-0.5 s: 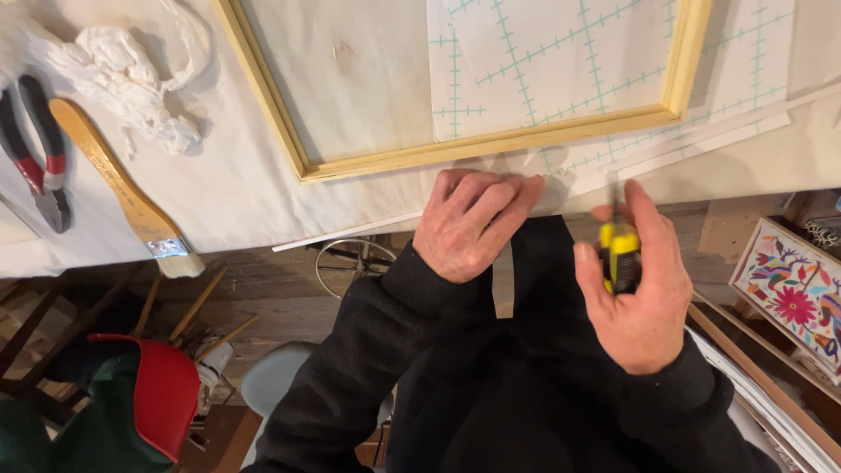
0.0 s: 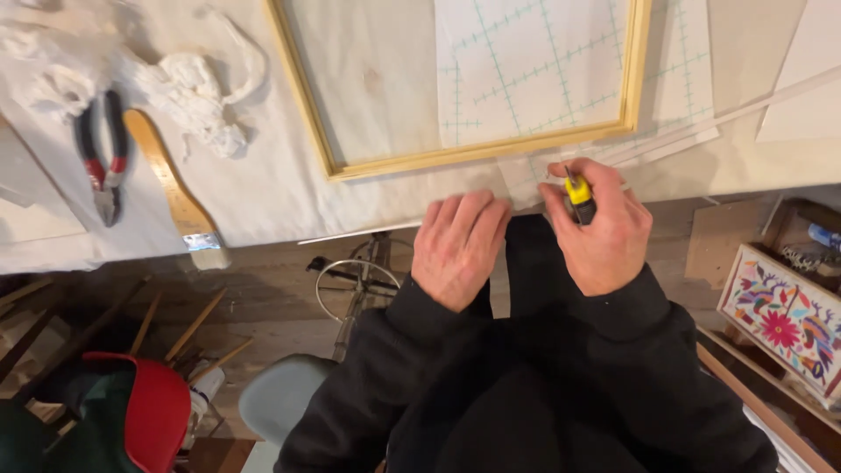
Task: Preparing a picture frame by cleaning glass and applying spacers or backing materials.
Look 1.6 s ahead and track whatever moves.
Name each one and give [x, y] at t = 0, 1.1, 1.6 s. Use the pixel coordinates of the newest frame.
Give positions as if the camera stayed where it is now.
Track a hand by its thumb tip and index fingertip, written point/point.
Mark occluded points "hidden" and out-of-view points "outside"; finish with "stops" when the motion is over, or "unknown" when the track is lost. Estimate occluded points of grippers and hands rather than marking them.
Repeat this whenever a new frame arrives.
yellow and black utility knife: [578, 196] [455, 295] [387, 208]
thin white spacer strip: [405, 225] [396, 324] [430, 359]
left hand: [506, 213]/[505, 200] [344, 384]/[347, 379] [380, 414]/[382, 410]
right hand: [548, 182]/[573, 164] [455, 301]/[444, 289] [386, 213]/[383, 208]

